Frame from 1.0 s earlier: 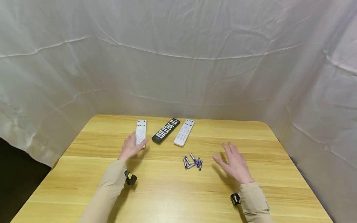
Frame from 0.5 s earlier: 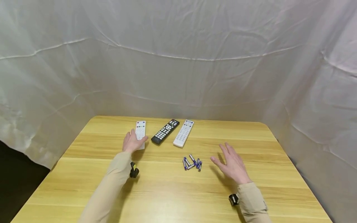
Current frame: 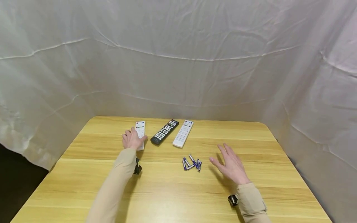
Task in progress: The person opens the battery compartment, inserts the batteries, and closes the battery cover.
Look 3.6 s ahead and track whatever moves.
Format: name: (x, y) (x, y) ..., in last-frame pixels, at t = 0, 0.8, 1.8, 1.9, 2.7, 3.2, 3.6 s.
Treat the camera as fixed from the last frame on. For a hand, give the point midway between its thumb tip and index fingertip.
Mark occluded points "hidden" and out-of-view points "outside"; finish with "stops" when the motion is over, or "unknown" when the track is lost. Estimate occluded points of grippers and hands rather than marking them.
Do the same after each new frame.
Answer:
white remote control: (140, 134) (140, 134) (140, 135) (141, 135) (156, 145) (163, 152) (167, 154)
left hand: (141, 133) (141, 134) (140, 132) (140, 132) (154, 140) (163, 148) (167, 150)

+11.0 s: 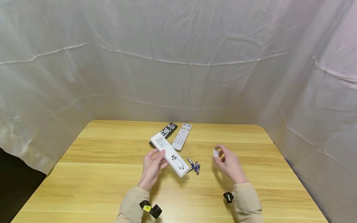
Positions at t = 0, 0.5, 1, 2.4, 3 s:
white battery cover: (216, 154) (223, 159) (225, 163) stops
right hand: (215, 154) (223, 159) (225, 163) (207, 165) (198, 167)

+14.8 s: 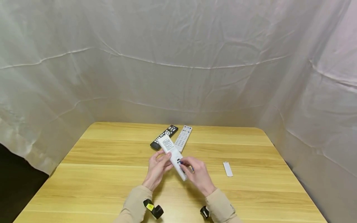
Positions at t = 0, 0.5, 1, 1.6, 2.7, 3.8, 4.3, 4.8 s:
right hand: (181, 165) (181, 166) (182, 165) (180, 165) (180, 165) (179, 167) (180, 166) (188, 161)

